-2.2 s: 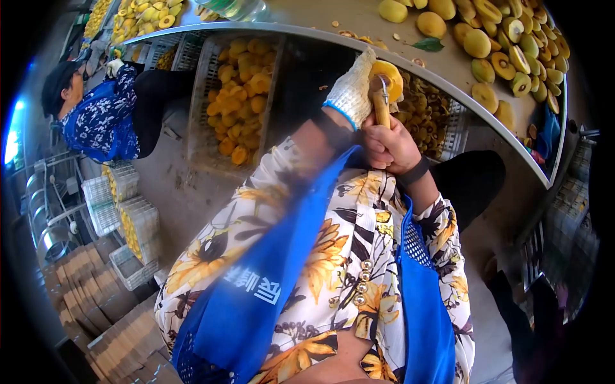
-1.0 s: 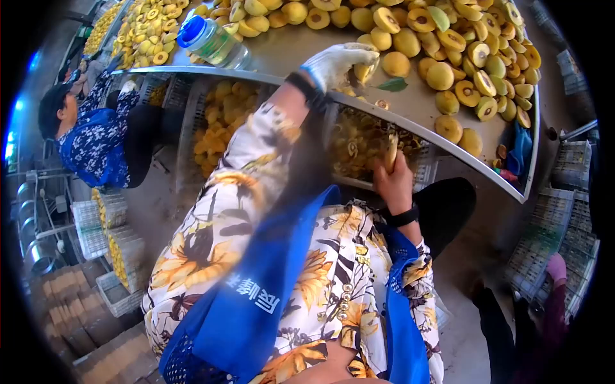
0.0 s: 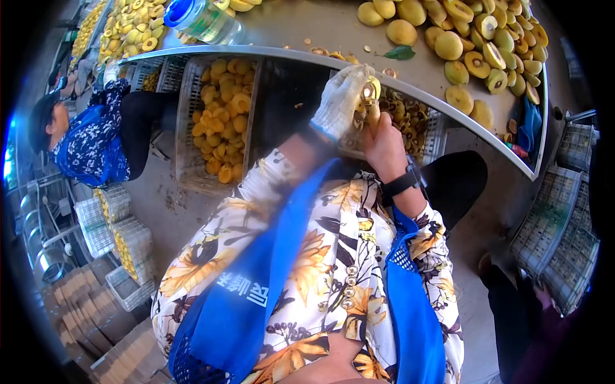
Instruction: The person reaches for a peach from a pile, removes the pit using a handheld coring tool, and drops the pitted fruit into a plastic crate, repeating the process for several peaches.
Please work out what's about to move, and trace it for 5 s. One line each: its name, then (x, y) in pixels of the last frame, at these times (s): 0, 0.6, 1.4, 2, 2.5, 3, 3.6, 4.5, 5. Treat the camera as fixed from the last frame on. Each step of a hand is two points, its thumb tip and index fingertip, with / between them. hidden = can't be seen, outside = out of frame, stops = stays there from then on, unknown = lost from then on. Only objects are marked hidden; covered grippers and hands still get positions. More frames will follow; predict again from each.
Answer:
wooden-handled coring tool: (373, 111) (357, 120) (353, 120) (380, 129) (393, 112) (383, 108) (358, 129) (376, 124) (369, 126)
yellow peach half: (369, 90) (358, 99) (359, 97) hidden hidden hidden hidden hidden hidden
yellow peach half: (402, 33) (402, 33) (402, 33) (406, 33) (381, 40) (365, 92) (357, 95) (371, 103) (370, 100)
left hand: (362, 75)/(371, 74) (355, 76)/(361, 82) (347, 68)/(361, 84) (401, 34)/(385, 20) (373, 32)/(381, 27) (350, 68)/(368, 70) (353, 78)/(360, 74) (359, 80)/(370, 83) (358, 79)/(369, 78)
right hand: (364, 128)/(374, 125) (347, 136)/(347, 133) (344, 150)/(342, 142) (372, 141)/(377, 139) (377, 124)/(384, 118) (372, 119)/(385, 110) (348, 137)/(364, 128) (365, 136)/(377, 137) (354, 141)/(356, 139)

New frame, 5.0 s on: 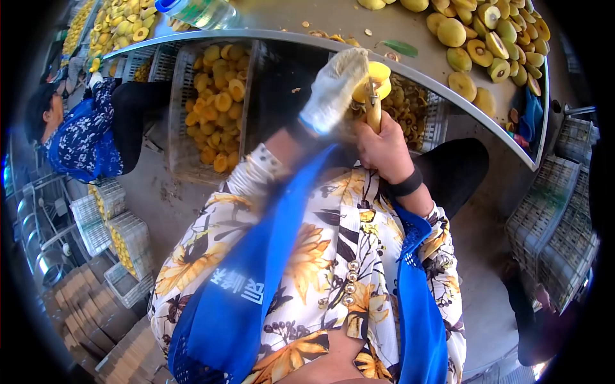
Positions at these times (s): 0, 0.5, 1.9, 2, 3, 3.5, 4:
wooden-handled coring tool: (373, 109) (361, 111) (391, 90) (376, 81) (382, 96) (375, 102) (370, 109)
yellow peach half: (372, 3) (372, 3) (366, 17) (356, 48) (378, 72) (379, 83) (376, 87)
left hand: (363, 60)/(373, 60) (361, 56)/(378, 78) (362, 5)/(373, 8) (342, 24)/(361, 30) (360, 52)/(373, 56) (368, 67)/(379, 66) (368, 58)/(381, 67)
right hand: (358, 124)/(359, 123) (343, 132)/(348, 132) (378, 107)/(388, 103) (366, 97)/(378, 97) (370, 112)/(380, 109) (367, 122)/(374, 116) (360, 121)/(365, 115)

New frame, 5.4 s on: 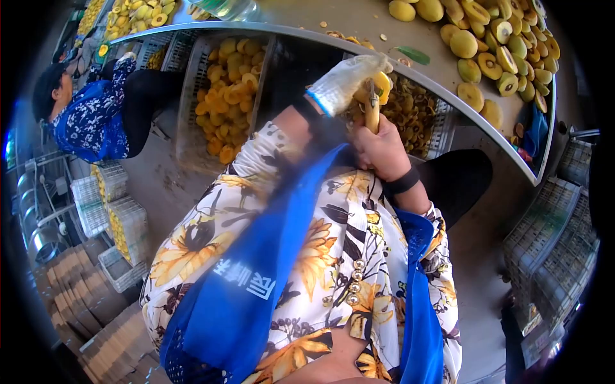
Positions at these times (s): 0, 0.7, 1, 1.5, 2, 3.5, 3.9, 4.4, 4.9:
wooden-handled coring tool: (372, 111) (364, 117) (359, 111) (362, 109) (392, 86) (422, 118) (450, 62) (422, 62) (404, 83)
yellow peach half: (379, 87) (375, 95) (365, 86) (368, 84) (360, 87) hidden hidden hidden hidden
yellow peach half: hidden hidden hidden hidden hidden outside (414, 15) (379, 62) (396, 58)
left hand: (380, 62)/(388, 75) (371, 64)/(381, 81) (350, 61)/(363, 72) (356, 58)/(368, 72) (347, 60)/(362, 72) (420, 4)/outside (423, 27)/(414, 4) (375, 51)/(389, 46) (393, 57)/(396, 39)
right hand: (356, 130)/(357, 126) (350, 139)/(350, 135) (352, 128)/(358, 117) (350, 128)/(347, 123) (372, 95)/(383, 89) (413, 126)/(422, 129) (432, 62)/(432, 62) (401, 70)/(417, 61) (394, 101)/(405, 98)

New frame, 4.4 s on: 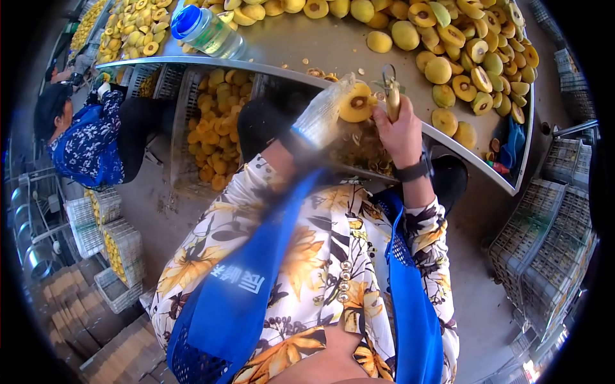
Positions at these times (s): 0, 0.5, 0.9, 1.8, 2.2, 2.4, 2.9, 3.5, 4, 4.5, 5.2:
wooden-handled coring tool: (393, 99) (379, 118) (372, 127) (355, 124) (355, 129) (356, 129) (347, 127) (374, 104) (352, 127) (362, 148) (395, 138)
yellow peach half: (356, 103) (370, 100) (372, 105) (363, 105) (364, 108) (366, 109) (360, 104) (340, 112) (237, 116) hidden hidden
yellow peach half: (379, 41) (379, 41) (379, 41) (379, 41) (379, 41) (379, 41) (379, 41) (379, 41) (379, 41) (379, 47) (380, 58)
left hand: (352, 94)/(365, 87) (367, 100)/(370, 82) (367, 100)/(373, 89) (362, 90)/(363, 90) (365, 84)/(370, 93) (366, 84)/(373, 97) (347, 77)/(358, 86) (338, 99)/(338, 93) (241, 109)/(233, 100) (392, 44)/(389, 33) (390, 59)/(388, 51)
right hand: (375, 109)/(390, 98) (370, 134)/(380, 131) (363, 141)/(370, 138) (343, 142)/(343, 137) (340, 147)/(340, 141) (341, 147)/(340, 139) (333, 143)/(333, 140) (353, 114)/(361, 110) (343, 140)/(353, 137) (357, 158)/(367, 155) (386, 146)/(397, 138)

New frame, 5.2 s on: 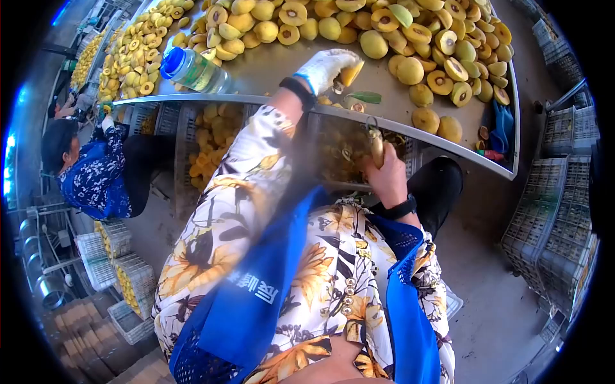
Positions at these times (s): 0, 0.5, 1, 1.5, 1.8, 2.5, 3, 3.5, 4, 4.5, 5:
wooden-handled coring tool: (376, 147) (364, 132) (355, 141) (346, 152) (338, 160) (370, 187) (403, 125) (372, 144) (365, 146) (364, 145) (358, 155)
yellow peach half: (351, 72) (356, 108) (353, 116) (355, 130) (259, 113) hidden hidden hidden hidden hidden hidden
yellow peach half: (426, 120) (426, 120) (426, 120) (426, 120) (426, 120) (430, 123) (374, 128) (351, 126) (357, 129) (355, 126) (360, 132)
left hand: (358, 71)/(357, 63) (340, 83)/(356, 92) (350, 100)/(358, 97) (350, 96)/(361, 109) (249, 91)/(266, 98) (437, 123)/(430, 113) (378, 91)/(392, 116) (343, 105)/(360, 111) (353, 122)/(361, 111) (354, 113)/(361, 110) (358, 119)/(367, 120)
right hand: (368, 156)/(378, 147) (356, 144)/(365, 140) (342, 158)/(345, 153) (336, 174)/(335, 168) (336, 180)/(333, 171) (376, 196)/(383, 194) (383, 134)/(393, 121) (361, 153)/(372, 152) (354, 160)/(366, 160) (357, 160)/(364, 154) (352, 169)/(352, 166)

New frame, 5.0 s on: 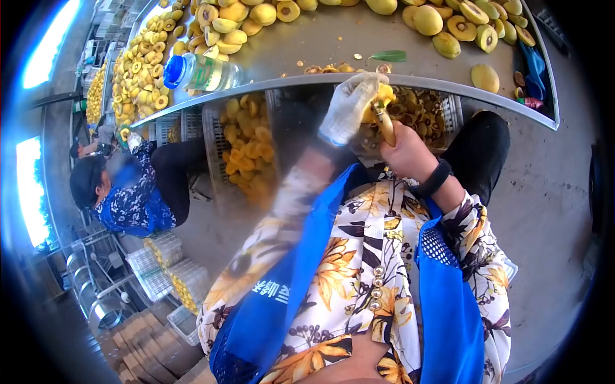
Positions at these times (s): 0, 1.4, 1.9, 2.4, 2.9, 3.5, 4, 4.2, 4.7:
wooden-handled coring tool: (384, 124) (368, 126) (349, 130) (368, 129) (378, 91) (390, 93) (390, 124) (391, 122) (419, 122)
yellow peach half: (381, 97) (371, 101) (342, 96) (284, 108) (347, 111) (270, 122) hidden hidden hidden
small round piece of peach flesh: hidden hidden (336, 112) (355, 110) (376, 58) (377, 68) (368, 104) hidden hidden
left hand: (373, 83)/(385, 82) (353, 75)/(369, 85) (328, 77)/(353, 85) (258, 90)/(287, 92) (315, 98)/(345, 95) (261, 116)/(259, 107) (370, 121)/(367, 97) (378, 101)/(378, 95) (425, 30)/(438, 17)
right hand: (380, 141)/(380, 137) (360, 146)/(358, 138) (354, 145)/(362, 136) (367, 137)/(376, 134) (359, 106)/(368, 96) (384, 106)/(397, 107) (391, 137)/(401, 131) (407, 136)/(410, 133) (427, 134)/(435, 136)

